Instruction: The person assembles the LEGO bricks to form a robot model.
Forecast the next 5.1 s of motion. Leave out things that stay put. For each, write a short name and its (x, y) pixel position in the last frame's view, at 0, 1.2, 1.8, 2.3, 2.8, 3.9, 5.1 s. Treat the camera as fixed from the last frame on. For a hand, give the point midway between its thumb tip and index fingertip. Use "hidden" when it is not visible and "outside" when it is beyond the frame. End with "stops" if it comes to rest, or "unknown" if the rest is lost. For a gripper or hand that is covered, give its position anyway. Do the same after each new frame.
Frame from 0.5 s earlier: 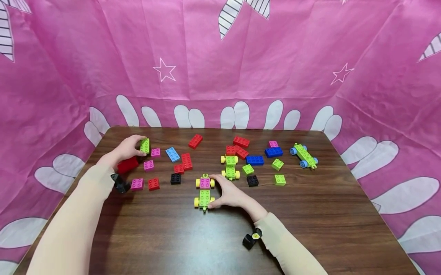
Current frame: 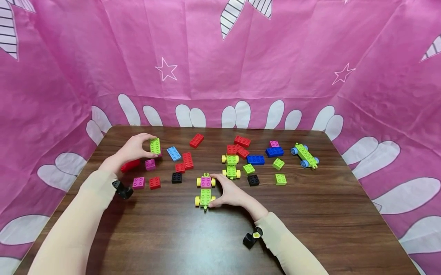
long lime green brick: (155, 147) (196, 174) (203, 180) stops
left hand: (158, 147) (201, 176) (209, 183) stops

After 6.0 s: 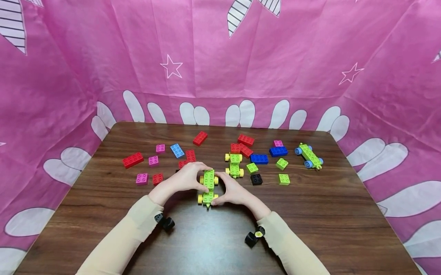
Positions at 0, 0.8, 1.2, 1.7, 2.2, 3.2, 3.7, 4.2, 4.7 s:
small red square brick: (158, 179) (158, 179) (158, 179) (158, 179) (158, 179) (160, 177) (172, 171) (186, 170) (197, 171)
left hand: (215, 181) (211, 177) (197, 171) (175, 168) (166, 178) (165, 180) (177, 172) (193, 171) (204, 172)

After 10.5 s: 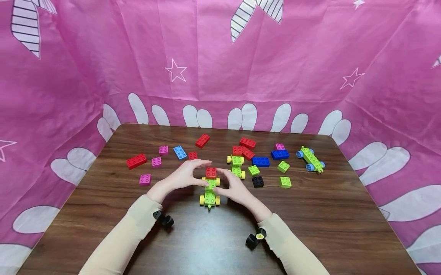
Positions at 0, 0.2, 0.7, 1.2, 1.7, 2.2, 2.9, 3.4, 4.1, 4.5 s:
long lime green brick: (211, 183) (211, 183) (211, 184) (211, 184) (213, 179) (213, 168) (212, 160) stops
lime green car base with yellow wheels: (210, 197) (210, 197) (210, 198) (211, 198) (212, 194) (212, 181) (212, 172) stops
small red square brick: (211, 173) (211, 173) (211, 172) (211, 173) (213, 168) (213, 157) (213, 150) stops
left hand: (214, 175) (212, 176) (214, 180) (214, 182) (216, 176) (217, 164) (216, 155) (215, 152) (215, 152) (211, 151)
right hand: (218, 181) (219, 179) (218, 179) (218, 180) (220, 176) (220, 164) (219, 155) stops

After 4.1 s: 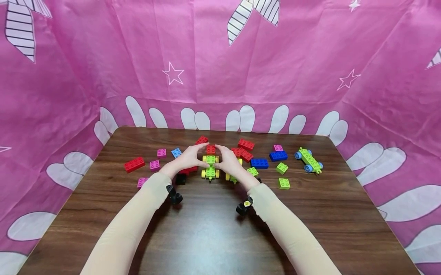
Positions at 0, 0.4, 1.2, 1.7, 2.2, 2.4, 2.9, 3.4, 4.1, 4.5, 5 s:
long light blue brick: (176, 153) (176, 153) (176, 153) (176, 153) (178, 157) (178, 157) (179, 157) (177, 152) (183, 151) (192, 157) (202, 170)
left hand: (213, 154) (209, 153) (182, 148) (182, 151) (183, 156) (184, 157) (184, 159) (183, 153) (192, 152) (202, 158) (213, 172)
right hand: (218, 155) (218, 155) (220, 162) (222, 167) (222, 173) stops

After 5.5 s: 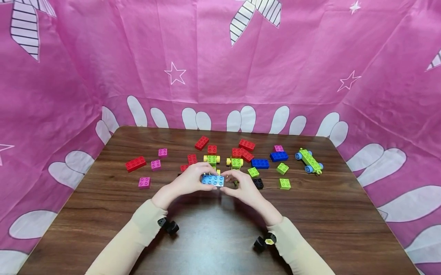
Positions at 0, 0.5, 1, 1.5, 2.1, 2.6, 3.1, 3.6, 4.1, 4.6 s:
long light blue brick: (213, 180) (216, 187) (218, 194) (219, 200) (220, 207) (221, 210) stops
left hand: (221, 184) (224, 191) (226, 199) (222, 204) (220, 212) (221, 215) (219, 216) (219, 216) (219, 215) (218, 199)
right hand: (225, 184) (227, 192) (229, 200) (230, 203) (232, 212) (233, 215) stops

